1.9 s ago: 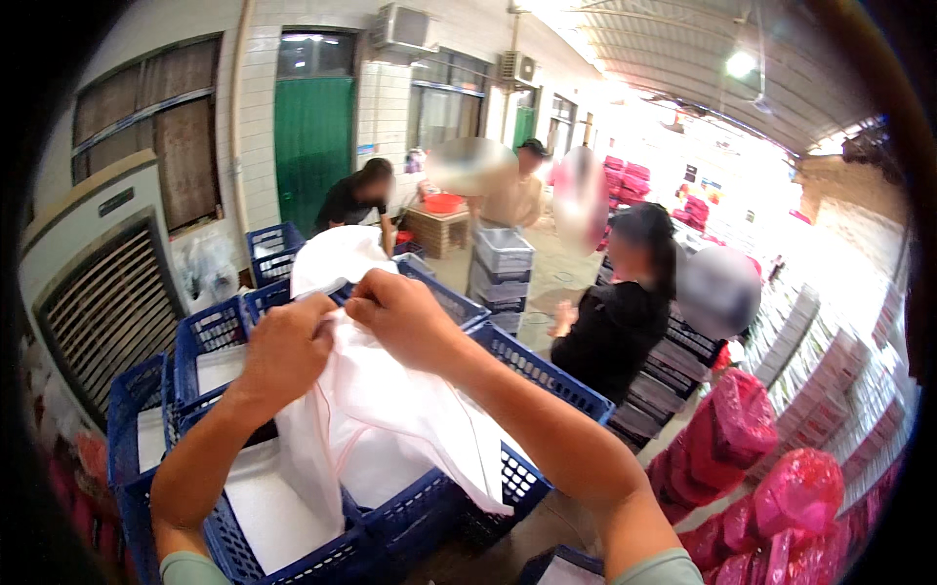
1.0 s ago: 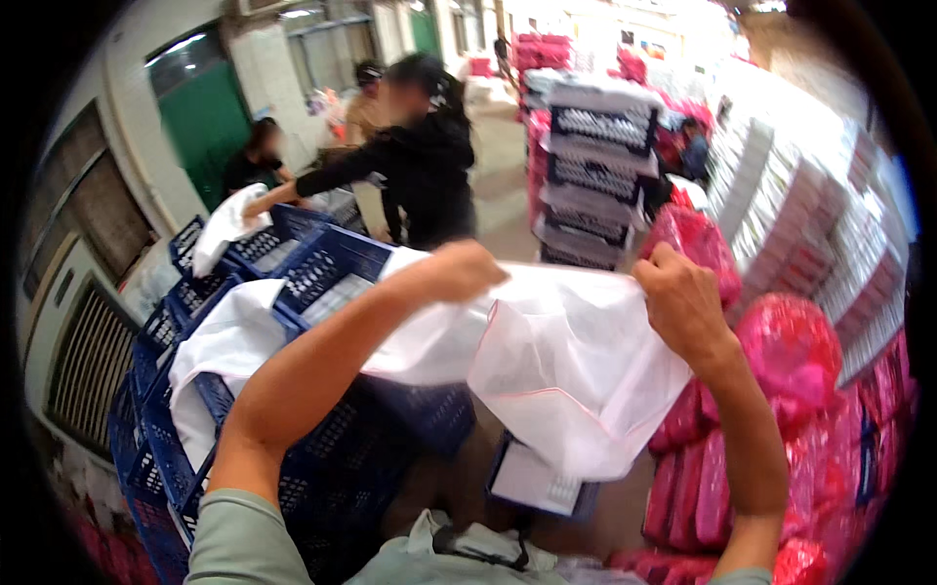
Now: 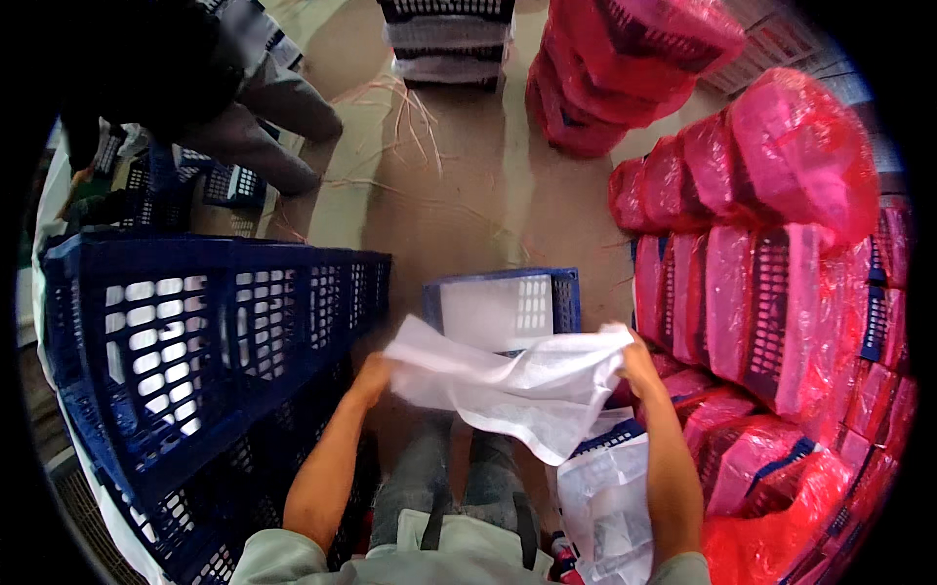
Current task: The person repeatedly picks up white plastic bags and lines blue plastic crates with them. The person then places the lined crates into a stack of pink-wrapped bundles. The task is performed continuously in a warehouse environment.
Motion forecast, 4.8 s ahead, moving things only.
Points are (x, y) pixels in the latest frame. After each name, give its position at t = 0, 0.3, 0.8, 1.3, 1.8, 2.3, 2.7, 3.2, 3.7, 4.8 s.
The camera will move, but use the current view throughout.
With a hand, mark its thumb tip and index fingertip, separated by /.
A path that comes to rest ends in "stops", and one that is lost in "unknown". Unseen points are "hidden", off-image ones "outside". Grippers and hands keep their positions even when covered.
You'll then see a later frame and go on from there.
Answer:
white liner bag: (509, 383) (502, 334) (500, 341) (498, 330) (501, 316) (494, 325) (497, 338) (493, 327) (497, 332) (494, 315)
left hand: (394, 361)/(402, 357) (430, 331)/(438, 323) (468, 340)/(463, 340) (386, 307)/(389, 303) (395, 316)/(401, 318) (386, 358)/(398, 355) (403, 368)/(415, 361) (394, 320)/(405, 316) (410, 293)/(409, 299) (444, 345)/(429, 327)
right hand: (615, 334)/(607, 324) (561, 305)/(559, 288) (538, 335)/(542, 323) (578, 304)/(576, 291) (588, 286)/(577, 289) (606, 350)/(600, 346) (607, 359)/(594, 357) (596, 302)/(587, 304) (575, 266)/(570, 269) (554, 342)/(575, 326)

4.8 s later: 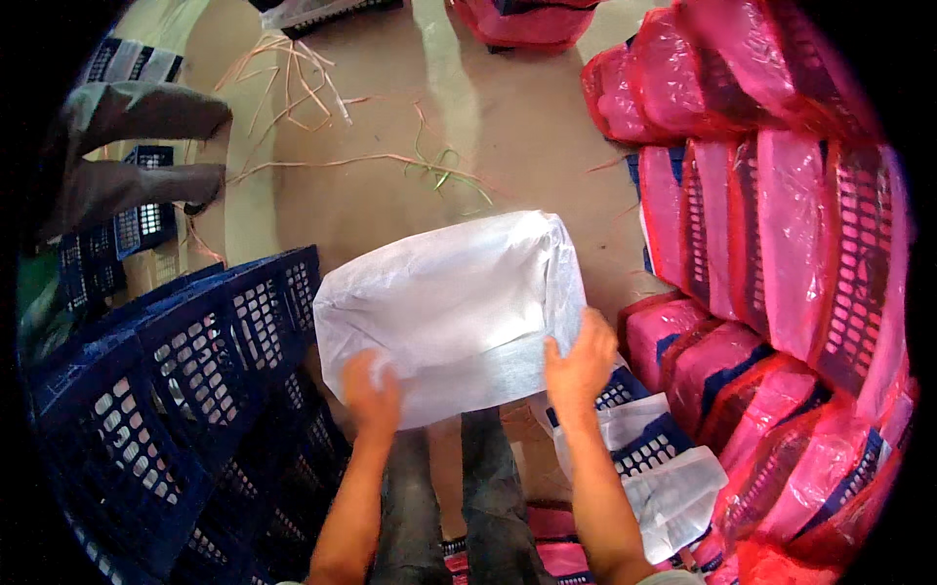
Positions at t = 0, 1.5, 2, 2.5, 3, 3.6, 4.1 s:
white liner bag: (451, 314) (690, 569) (676, 541) (678, 561) (695, 573) (695, 551) (700, 552)
blue plastic crate: (451, 314) (690, 566) (675, 538) (677, 558) (694, 571) (694, 550) (700, 551)
left hand: (388, 369)/(363, 348) (701, 527)/(688, 496) (652, 517)/(660, 492) (659, 529)/(658, 507) (691, 551)/(684, 531) (684, 508)/(663, 488) (703, 514)/(690, 494)
right hand: (550, 341)/(580, 312) outside/(649, 572) (647, 559)/(640, 540) (648, 579)/(648, 562) (643, 583)/(652, 573) (658, 573)/(663, 564) (664, 569)/(673, 557)

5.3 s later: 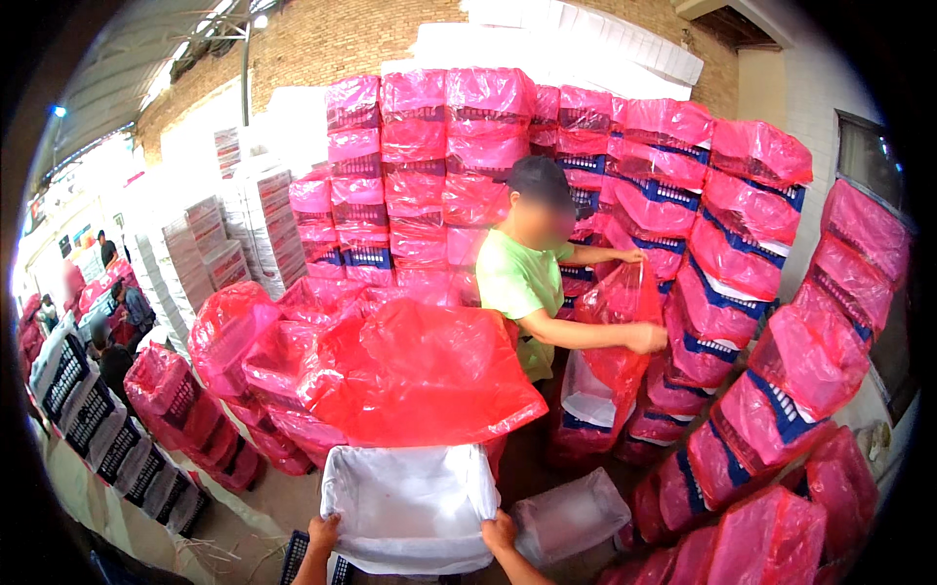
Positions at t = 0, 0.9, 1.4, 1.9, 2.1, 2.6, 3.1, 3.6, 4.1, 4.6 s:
white liner bag: (410, 506) (409, 501) (370, 511) stops
blue plastic crate: (410, 506) (409, 501) (378, 510) stops
white liner bag: hidden hidden hidden hidden hidden hidden hidden hidden (186, 516) (282, 570)
left hand: (340, 514)/(335, 521) (337, 515)/(330, 520) (255, 577)/(239, 567) unknown
right hand: (489, 521)/(491, 514) (487, 514)/(489, 508) (494, 572)/(498, 570) outside outside unknown

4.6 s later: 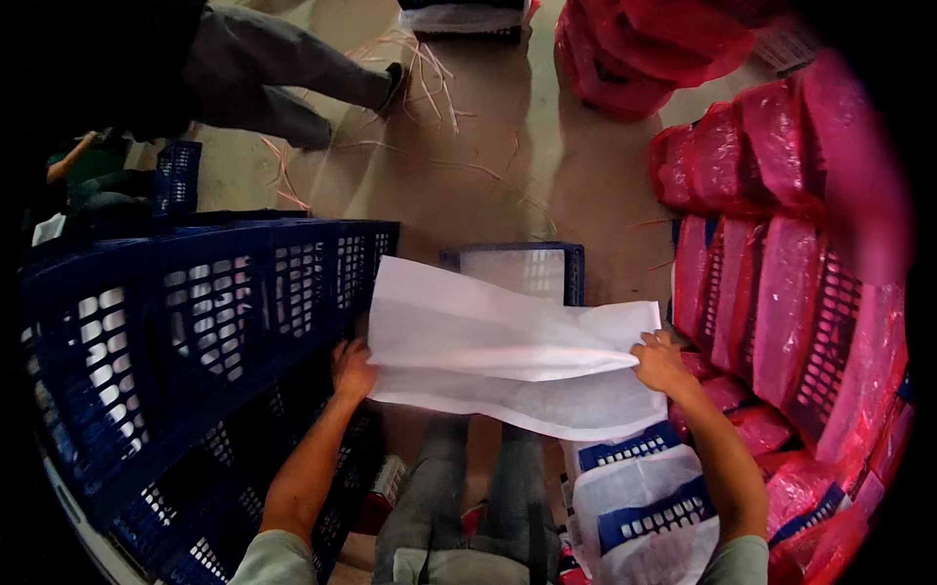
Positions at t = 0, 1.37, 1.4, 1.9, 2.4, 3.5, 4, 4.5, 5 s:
white liner bag: (512, 355) (517, 267) (515, 273) (515, 281) (512, 300) (507, 288) (509, 285) (506, 282) (506, 273)
left hand: (379, 368)/(372, 351) (431, 241)/(437, 248) (434, 243)/(439, 251) (417, 313)/(418, 316) (431, 347)/(434, 345) (428, 286)/(436, 284) (418, 249)/(423, 249) (491, 273)/(478, 259) (466, 290)/(451, 271)
right hand: (637, 366)/(637, 356) (610, 239)/(608, 239) (606, 239)/(605, 240) (616, 306)/(614, 300) (594, 348)/(593, 340) (601, 290)/(593, 284) (592, 248)/(584, 249) (537, 279)/(544, 265) (590, 302)/(609, 292)

